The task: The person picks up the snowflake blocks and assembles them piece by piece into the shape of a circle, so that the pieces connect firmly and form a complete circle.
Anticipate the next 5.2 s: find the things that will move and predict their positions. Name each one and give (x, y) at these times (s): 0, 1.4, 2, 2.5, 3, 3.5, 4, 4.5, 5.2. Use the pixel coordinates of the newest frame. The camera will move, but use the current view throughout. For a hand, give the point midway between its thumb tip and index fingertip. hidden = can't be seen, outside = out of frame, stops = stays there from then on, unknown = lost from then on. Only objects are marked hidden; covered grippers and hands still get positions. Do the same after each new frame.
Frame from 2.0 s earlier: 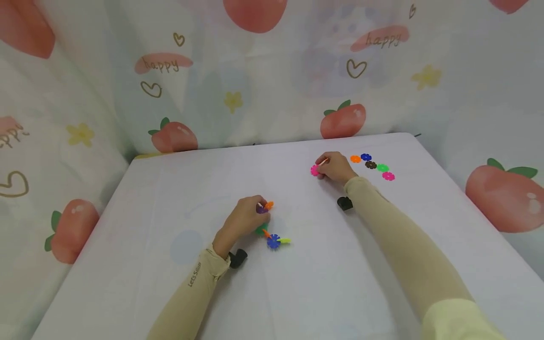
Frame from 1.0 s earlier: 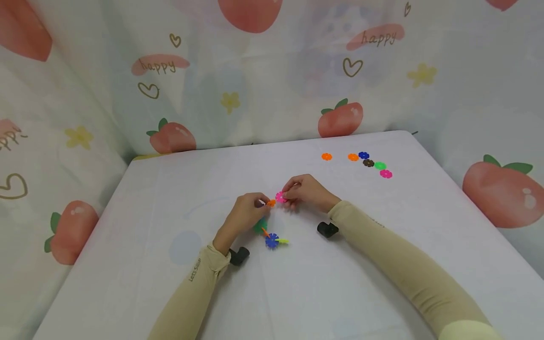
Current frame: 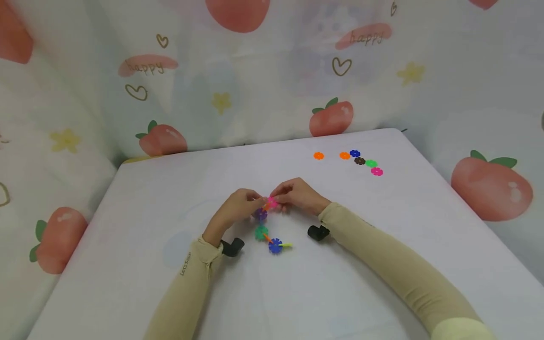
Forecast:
multicolored snowflake block chain: (262, 231) (261, 239) stops
pink snowflake block: (377, 171) hidden hidden (369, 173) (342, 176) (304, 191) (279, 204) (274, 208) (271, 207)
right hand: (282, 199) (371, 165) (387, 172) (381, 172) (351, 174) (313, 189) (290, 204) (287, 207) (283, 208)

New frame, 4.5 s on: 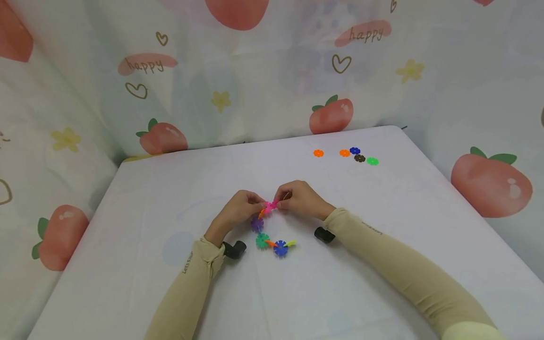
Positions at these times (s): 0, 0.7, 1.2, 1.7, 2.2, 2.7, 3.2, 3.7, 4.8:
pink snowflake block: (267, 208) (266, 208) (260, 215) (255, 219) stops
pink snowflake block: (274, 205) (271, 204) (267, 208) (261, 211) stops
orange snowflake block: (344, 153) (344, 153) (344, 153) (344, 153) (344, 153) (344, 153) (346, 158) (347, 163) (269, 200)
left hand: (276, 206) (274, 205) (267, 211) (263, 212) (271, 211) (274, 209) (270, 213) stops
right hand: (286, 205) (283, 205) (304, 180) (345, 157) (375, 163) (364, 156) (354, 159) (353, 165) (278, 197)

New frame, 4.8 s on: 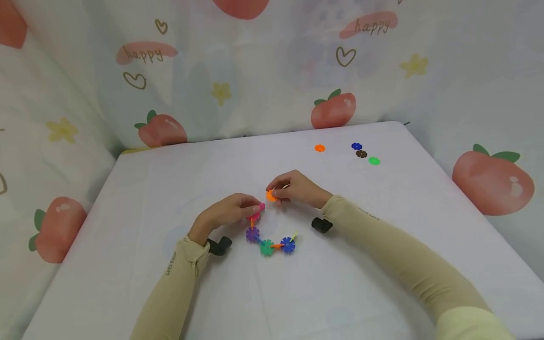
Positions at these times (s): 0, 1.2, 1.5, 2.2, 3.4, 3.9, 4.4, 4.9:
pink snowflake block: (255, 215) (255, 215) (255, 215) (254, 216) (242, 231) stops
pink snowflake block: (261, 207) (259, 207) (259, 208) (260, 210) (247, 221) stops
orange snowflake block: (271, 195) (266, 202) (265, 202) (267, 205) (253, 215) stops
bright green snowflake block: (374, 161) (374, 161) (374, 161) hidden (336, 168) (299, 185) (270, 204) (260, 211)
left hand: (272, 209) (270, 209) (270, 208) (274, 197) (263, 211) stops
right hand: (280, 192) (274, 196) (282, 191) (359, 154) (347, 167) (310, 184) (282, 205) (275, 212)

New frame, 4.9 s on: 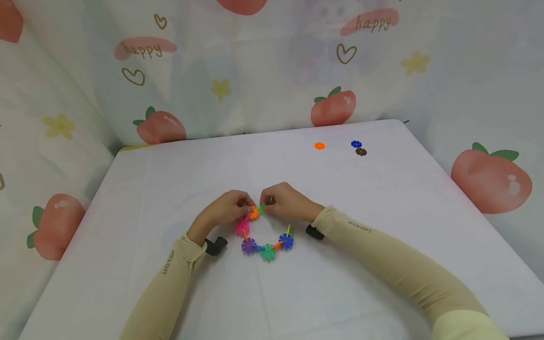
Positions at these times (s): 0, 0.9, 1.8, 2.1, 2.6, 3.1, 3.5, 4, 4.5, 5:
bright green snowflake block: (261, 209) (261, 207) (251, 204) stops
brown snowflake block: (361, 151) (361, 151) (360, 150) (359, 154) (346, 158) (318, 167) (295, 177) (266, 194) (260, 200) (258, 201)
right hand: (275, 209) (284, 190) (369, 152) (372, 155) (358, 156) (329, 165) (306, 175) (280, 193) (274, 198) (272, 199)

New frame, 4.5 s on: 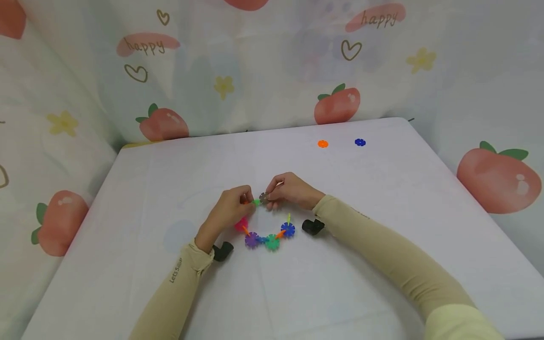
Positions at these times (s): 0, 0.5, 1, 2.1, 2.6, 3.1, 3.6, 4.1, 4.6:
pink snowflake block: (241, 225) (241, 225) (244, 224) (241, 235) stops
orange snowflake block: (323, 144) (323, 144) (323, 144) (322, 148) (323, 152) (306, 166) (279, 189) (266, 203) (263, 205)
right hand: (278, 196) (275, 198) (276, 197) (331, 151) (331, 154) (318, 164) (292, 189) (280, 204) (278, 206)

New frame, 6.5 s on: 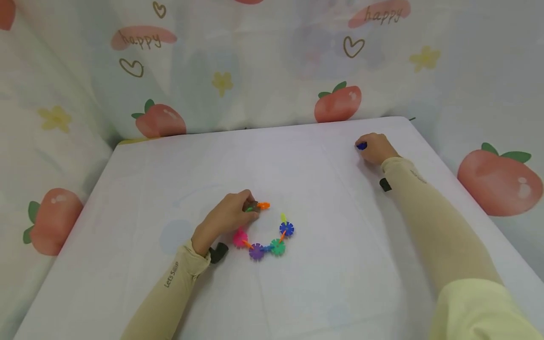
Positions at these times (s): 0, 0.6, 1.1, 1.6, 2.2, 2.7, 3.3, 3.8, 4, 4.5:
multicolored snowflake block chain: (264, 250) (264, 250) (264, 249) (264, 249) (264, 250) (265, 251) (243, 239) (273, 249) (263, 248) (261, 247)
dark blue snowflake block: (361, 145) (335, 163) (297, 186) (277, 204) (273, 205) (272, 205) (271, 206) (278, 208) (278, 207) (273, 209)
left hand: (266, 211) (267, 211) (268, 210) (268, 210) (268, 210) (267, 209) (295, 231) (290, 230) (287, 216) (284, 210)
right hand: (369, 149) (344, 160) (308, 181) (286, 199) (285, 201) (283, 202) (281, 203) (286, 205) (286, 205) (294, 213)

